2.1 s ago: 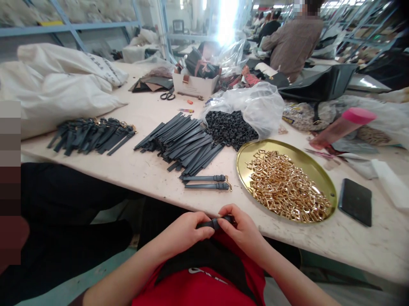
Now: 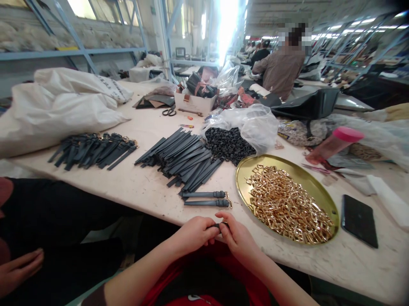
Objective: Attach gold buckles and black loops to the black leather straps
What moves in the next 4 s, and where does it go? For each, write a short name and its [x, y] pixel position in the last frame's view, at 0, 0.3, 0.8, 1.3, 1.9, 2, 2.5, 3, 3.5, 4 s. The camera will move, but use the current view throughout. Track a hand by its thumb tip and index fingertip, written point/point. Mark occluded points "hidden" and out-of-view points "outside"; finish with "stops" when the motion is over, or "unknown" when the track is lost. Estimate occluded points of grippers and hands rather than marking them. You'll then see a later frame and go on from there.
black leather strap with gold buckle: [219, 225] [206, 203] [205, 207] [207, 203] stops
black leather strap: hidden hidden hidden [200, 204] [197, 207] [197, 203] [193, 203] [191, 205] [190, 205] [190, 227]
left hand: [218, 229]/[218, 239] [199, 189]/[198, 187] [189, 183]/[188, 184] [196, 206]/[194, 205] [201, 186]/[203, 192] [201, 185]/[203, 191] [197, 185]/[204, 185] [198, 199]/[200, 189] [196, 196]/[199, 193] [201, 208]/[206, 205]
right hand: [222, 223]/[216, 214] [221, 204]/[222, 194] [223, 204]/[224, 192] [230, 199]/[228, 192] [234, 156]/[235, 150] [233, 146]/[236, 139] [221, 156]/[223, 150] [225, 170]/[226, 168] [228, 171]/[228, 169] [221, 174]/[220, 172]

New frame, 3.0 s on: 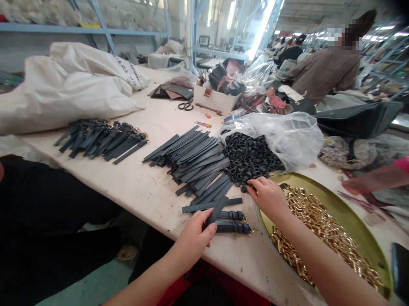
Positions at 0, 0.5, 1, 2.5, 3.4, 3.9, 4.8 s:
black leather strap: [206, 229] [204, 229] [206, 268] [238, 263] [233, 246] [231, 262] [239, 258]
small black loop: hidden [250, 187] [245, 190] [252, 251] hidden hidden hidden
left hand: [216, 225]/[217, 209] [212, 219]/[215, 213] [221, 244]/[227, 238] [239, 265]/[238, 280] [236, 249]/[234, 256] [240, 270]/[239, 270] [250, 261]/[249, 265]
right hand: [248, 187]/[248, 185] [251, 189]/[250, 186] [243, 193]/[242, 189] [258, 252]/[252, 243] [287, 204]/[289, 208] [292, 208]/[290, 210] [256, 254]/[250, 246]

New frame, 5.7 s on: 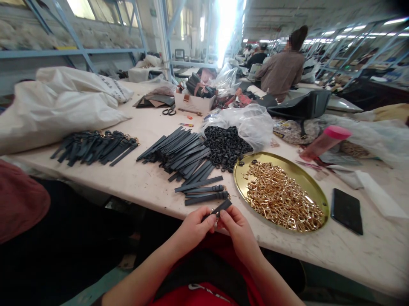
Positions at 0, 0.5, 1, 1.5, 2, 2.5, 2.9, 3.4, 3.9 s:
black leather strap: [216, 212] [217, 215] [209, 204] [207, 196] [210, 202] [211, 207] [213, 205] [211, 218] [217, 219]
gold buckle: [215, 218] [213, 215] hidden hidden hidden hidden [209, 204] [216, 215] [231, 212]
small black loop: hidden hidden hidden [229, 170] [217, 198] [215, 207] [216, 210] [218, 214] [219, 218]
left hand: [216, 216]/[214, 226] [216, 221]/[211, 230] [212, 206]/[214, 208] [210, 193]/[210, 197] [209, 205]/[208, 212] [213, 208]/[214, 217] [210, 206]/[211, 203] [214, 218]/[209, 218] [219, 224]/[218, 222]
right hand: [220, 211]/[217, 214] [217, 216]/[219, 218] [236, 175]/[234, 177] [227, 172]/[230, 176] [217, 193]/[211, 198] [215, 205]/[210, 206] [220, 199]/[216, 209] [219, 215]/[215, 222] [224, 210]/[228, 210]

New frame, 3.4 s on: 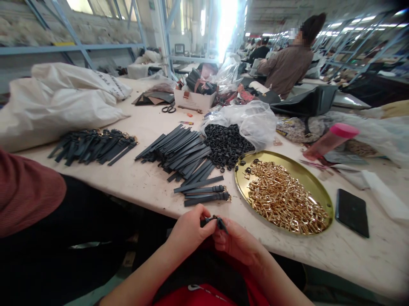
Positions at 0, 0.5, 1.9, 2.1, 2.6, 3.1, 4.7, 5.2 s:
black leather strap with gold buckle: [204, 201] [204, 201] [204, 201] [204, 201] [204, 201] [204, 201] [180, 175] [121, 144]
black leather strap: [211, 221] [217, 223] [217, 247] [218, 243] [215, 237] [217, 237] [177, 170] [119, 142]
pair of buckled black straps: [204, 193] [204, 193] [204, 193] [204, 193] [204, 193] [204, 193] [180, 173] [121, 144]
gold buckle: [215, 218] [232, 216] [228, 251] [232, 246] [229, 240] [228, 247] hidden hidden
small black loop: [217, 218] [219, 222] hidden [214, 243] [212, 237] [214, 237] hidden hidden
left hand: [214, 221]/[209, 221] [219, 228]/[218, 226] [214, 255]/[224, 246] [213, 251]/[222, 236] [208, 242]/[213, 247] [210, 244]/[212, 256] [168, 177]/[172, 172] [126, 149]/[125, 146]
right hand: [219, 219]/[215, 225] [224, 213]/[228, 212] [219, 249]/[216, 250] [219, 244]/[214, 240] [217, 238]/[214, 236] [218, 240]/[213, 236] unknown

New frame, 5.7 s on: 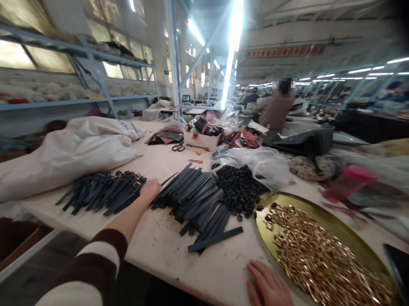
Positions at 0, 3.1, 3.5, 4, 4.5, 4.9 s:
black leather strap: hidden [235, 272] [232, 294] outside outside outside
small black loop: hidden hidden [253, 204] [248, 211] [279, 282] outside

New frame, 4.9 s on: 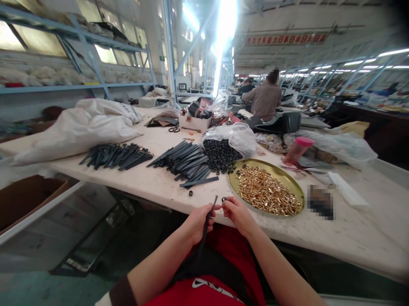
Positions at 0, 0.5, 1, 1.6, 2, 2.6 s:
black leather strap: [206, 229] [207, 232] [207, 231] [211, 228] [214, 203] [206, 196]
small black loop: [224, 200] [222, 202] [219, 205] [221, 203] [223, 196] [212, 192]
left hand: [214, 204]/[220, 208] [215, 214]/[218, 212] [214, 223]/[220, 216] [214, 213]/[224, 216] [216, 201]/[217, 210] [206, 194]/[206, 204]
right hand: [223, 200]/[225, 202] [223, 201]/[224, 201] [220, 205]/[219, 202] [221, 204]/[220, 202] [222, 197]/[221, 196] [213, 190]/[211, 193]

